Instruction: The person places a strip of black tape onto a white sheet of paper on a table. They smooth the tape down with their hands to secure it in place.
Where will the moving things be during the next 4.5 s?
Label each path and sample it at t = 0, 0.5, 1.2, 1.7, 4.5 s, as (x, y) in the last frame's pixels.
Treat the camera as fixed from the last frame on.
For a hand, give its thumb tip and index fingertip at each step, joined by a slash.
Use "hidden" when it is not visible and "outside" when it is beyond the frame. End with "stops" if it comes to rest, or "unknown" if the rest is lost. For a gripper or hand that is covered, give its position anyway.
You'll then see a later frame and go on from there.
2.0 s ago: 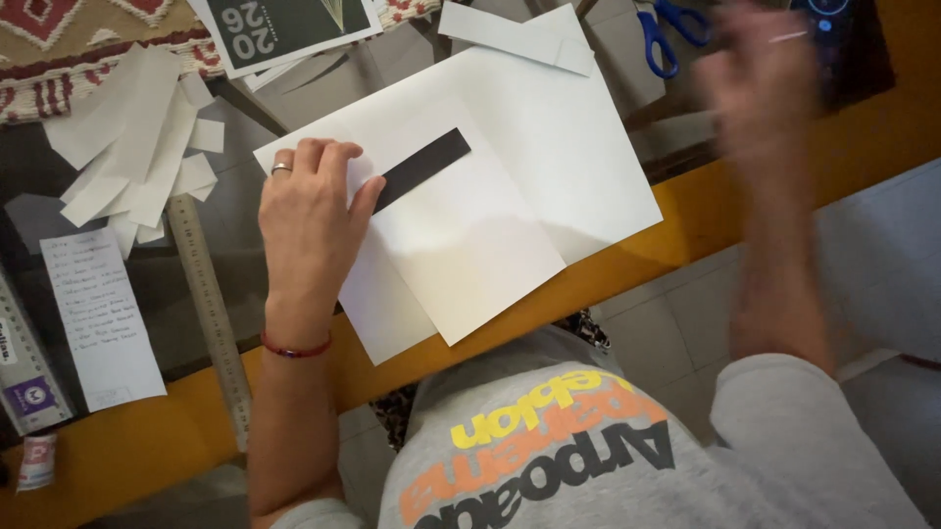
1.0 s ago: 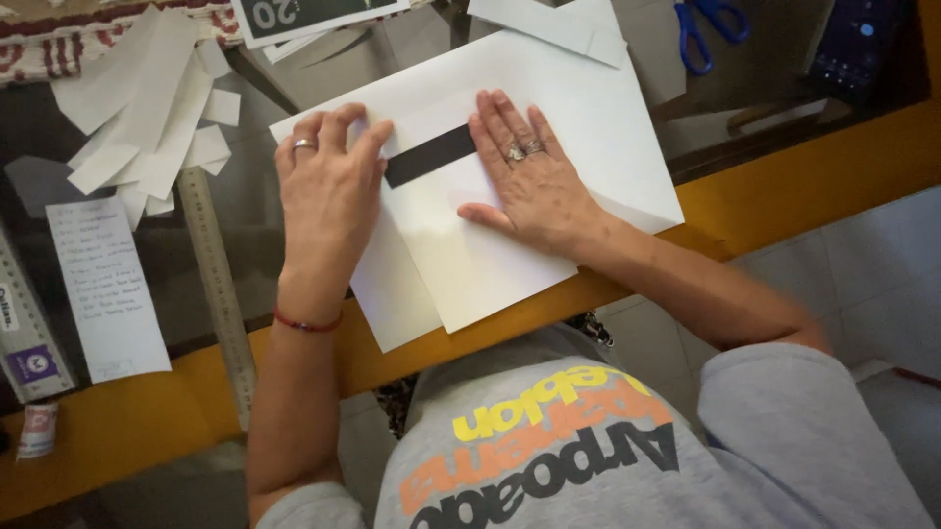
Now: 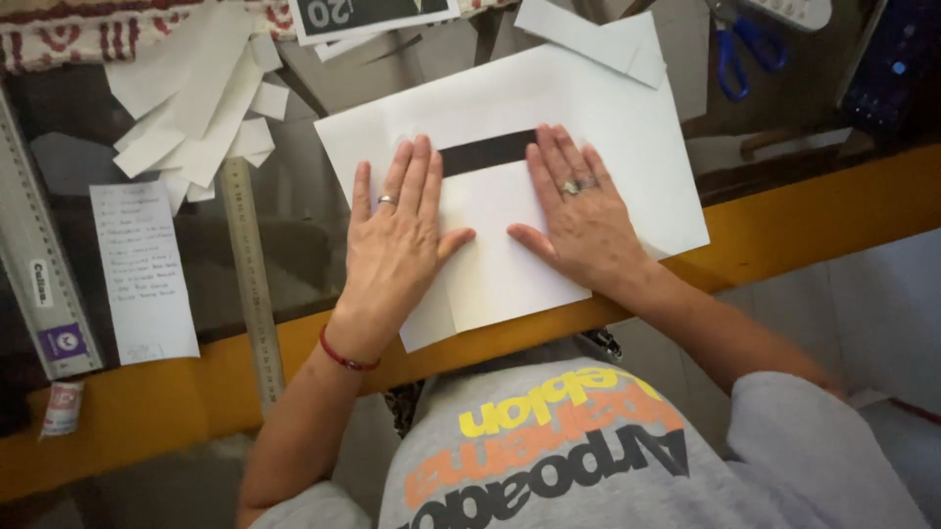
white paper card: (497, 215) (496, 222) (554, 250) (405, 263) hidden
black tape strip: (488, 151) (490, 167) (475, 243) (464, 301) hidden
left hand: (472, 231)/(438, 151) (467, 210)/(434, 147) (454, 212)/(447, 194) (422, 176)/(434, 192) (331, 152)/(335, 124)
right hand: (507, 227)/(528, 143) (517, 353)/(515, 263) (685, 286)/(615, 255) (455, 247)/(426, 207) outside

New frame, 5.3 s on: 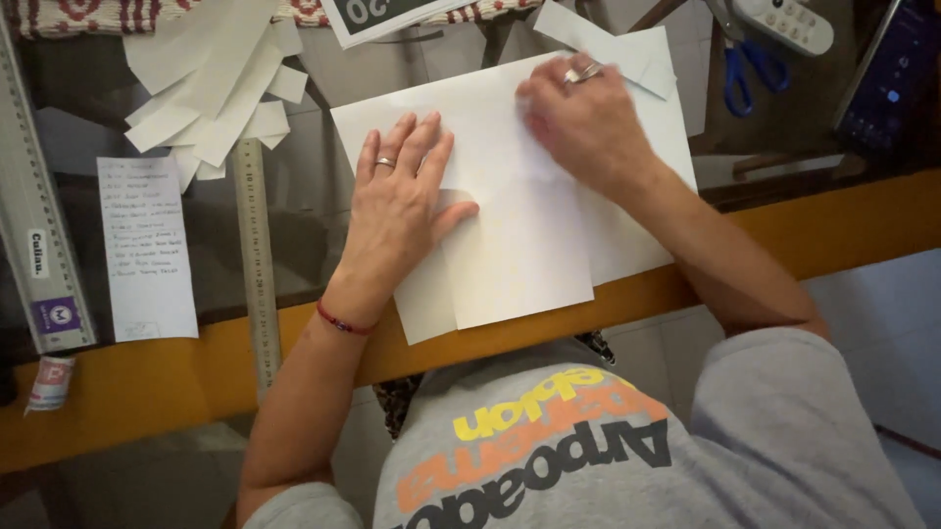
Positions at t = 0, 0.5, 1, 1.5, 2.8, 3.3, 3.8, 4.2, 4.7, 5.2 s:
black tape strip: (606, 50) (603, 49) (608, 44) (614, 54) (619, 45) (621, 39) (629, 20) outside (461, 169) (480, 127)
left hand: (467, 206)/(447, 137) (467, 196)/(445, 134) (469, 190)/(451, 140) (469, 189)/(454, 141) (466, 188)/(454, 141) (469, 188)/(454, 142) (468, 187)/(455, 141) (469, 188)/(457, 141) (456, 168)/(456, 164) (425, 143)/(428, 145)
right hand: (534, 105)/(531, 92) (585, 54)/(599, 34) (611, 36)/(605, 41) (608, 45)/(613, 55) (592, 45)/(600, 20) (585, 32)/(593, 9) outside/(620, 17) outside (467, 155)/(448, 143) (541, 94)/(548, 97)

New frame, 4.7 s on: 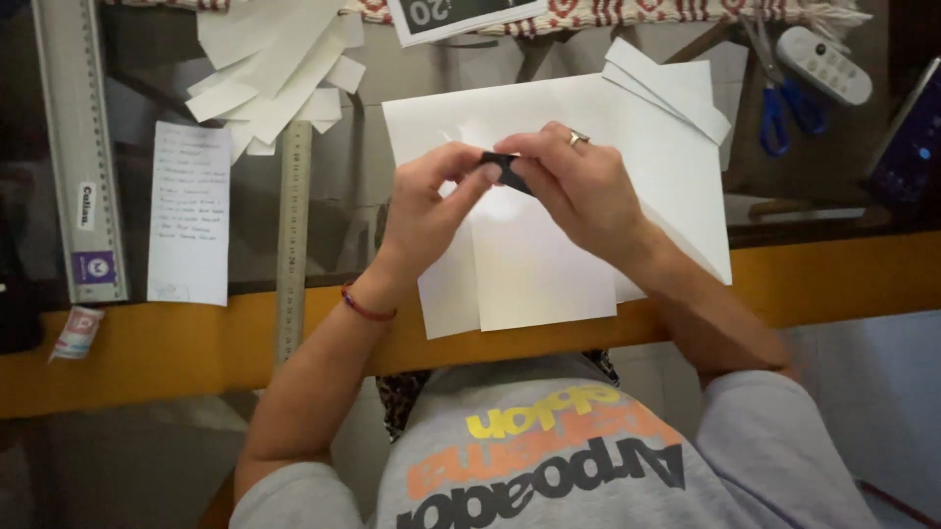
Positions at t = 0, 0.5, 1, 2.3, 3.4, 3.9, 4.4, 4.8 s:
black tape strip: (510, 172) (530, 136) (593, 148) (549, 142) stops
left hand: (502, 172)/(502, 168) (476, 145)/(477, 147) (574, 199)/(586, 135) (564, 219)/(556, 117) (559, 217)/(550, 115) stops
right hand: (515, 161)/(499, 146) (592, 112)/(597, 115) (608, 167)/(586, 131) (550, 151)/(552, 134) (548, 153)/(552, 131) (552, 153)/(556, 131) (547, 154)/(546, 130) (547, 154)/(548, 131)

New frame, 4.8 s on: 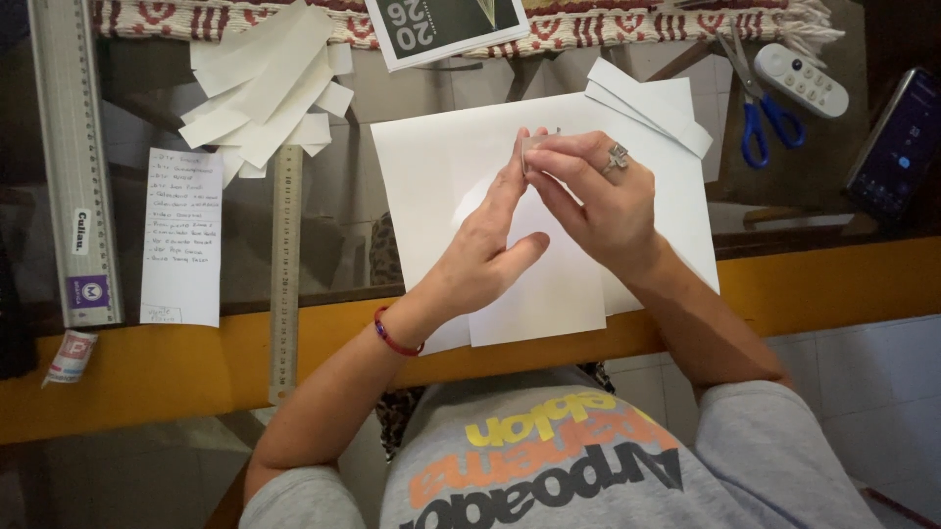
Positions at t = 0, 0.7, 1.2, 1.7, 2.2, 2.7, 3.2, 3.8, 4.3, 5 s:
white paper card: (532, 226) (532, 226) (532, 226) (532, 226) (532, 226) (532, 226) (532, 226) (527, 228) (403, 219) (534, 242)
black tape strip: (529, 154) (537, 167) (522, 169) (508, 356) (509, 301) (573, 193) (573, 261) (687, 143) (747, 139) (726, 135)
white backing paper strip: hidden hidden (549, 165) (322, 55) (272, 81) hidden hidden hidden hidden hidden
left hand: (541, 232)/(527, 133) (531, 218)/(542, 147) (495, 170)/(513, 164) (510, 331)/(522, 345) (489, 232)/(511, 239) (464, 187)/(487, 183) (508, 238)/(534, 246) (544, 352)/(550, 273) (371, 318)/(378, 305) (551, 342)/(562, 333)
right hand: (528, 172)/(527, 150) (540, 174)/(545, 177) (574, 158)/(569, 149) outside/(400, 10) (386, 47)/(368, 26) (562, 198)/(549, 213) (588, 254)/(573, 248) (687, 155)/(685, 152) (757, 136)/(752, 128) (729, 136)/(733, 130)

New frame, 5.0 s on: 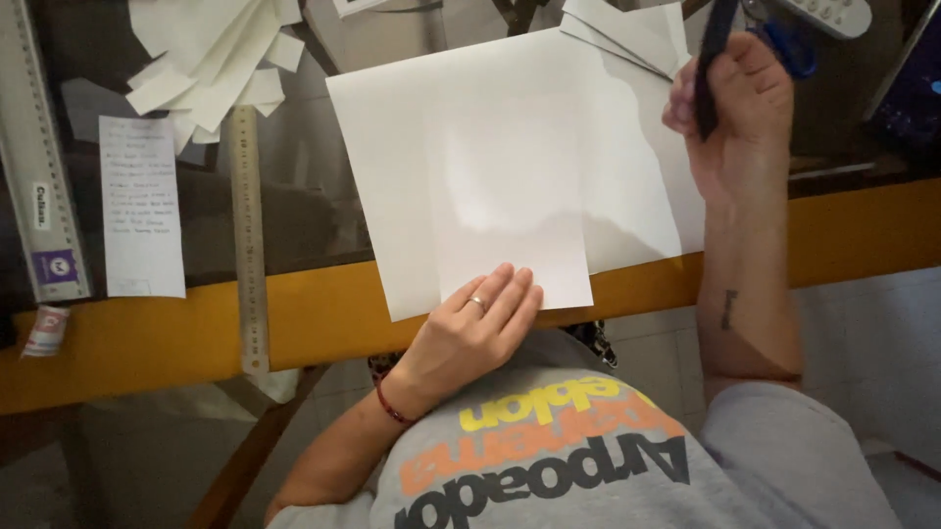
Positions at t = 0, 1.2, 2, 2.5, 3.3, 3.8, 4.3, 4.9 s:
black tape strip: (712, 62) (499, 140) (541, 150) (554, 122) (504, 145) (499, 174) (498, 151) (497, 149)
narrow steel ruler: (250, 238) (250, 238) (250, 238) (247, 233) (212, 226) stops
left hand: (526, 302)/(536, 292) (444, 143)/(445, 150) (365, 167)/(384, 158) (312, 252)/(282, 202) (459, 142)/(443, 144) (440, 168)/(439, 181) (433, 144)/(418, 159) (437, 142)/(426, 155)
right hand: (714, 62)/(720, 55) (530, 147)/(521, 129) (561, 142)/(557, 137) (594, 113)/(592, 107) (550, 137)/(545, 128) (552, 160)/(548, 153) (560, 136)/(552, 123) (555, 131)/(538, 120)

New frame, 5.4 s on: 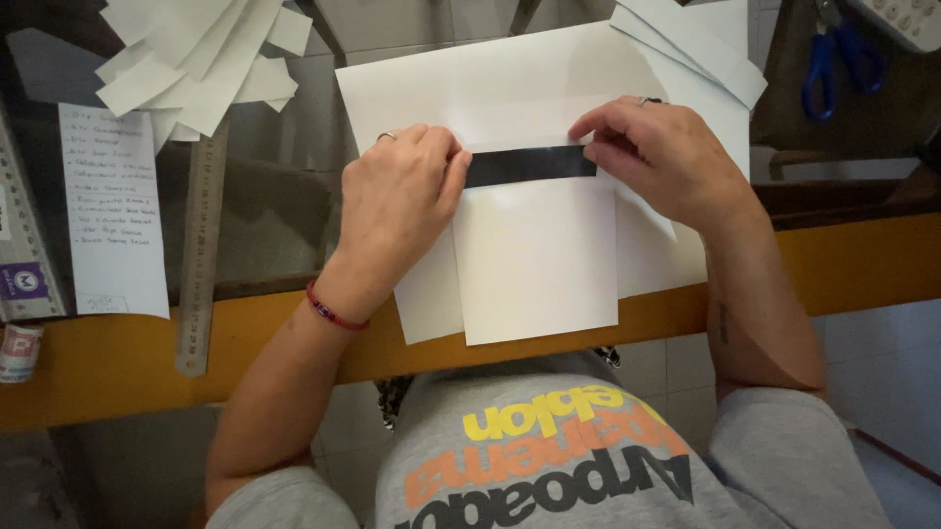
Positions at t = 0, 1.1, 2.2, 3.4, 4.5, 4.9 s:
left hand: (463, 154)/(446, 169) (460, 150)/(444, 167) (466, 160)/(440, 173) (529, 244)/(508, 150) (531, 248)/(518, 164) (538, 252)/(521, 158)
right hand: (596, 148)/(577, 138) (594, 147)/(577, 139) (591, 149)/(577, 135) (487, 279)/(512, 165) (496, 255)/(535, 142) (504, 250)/(537, 150)

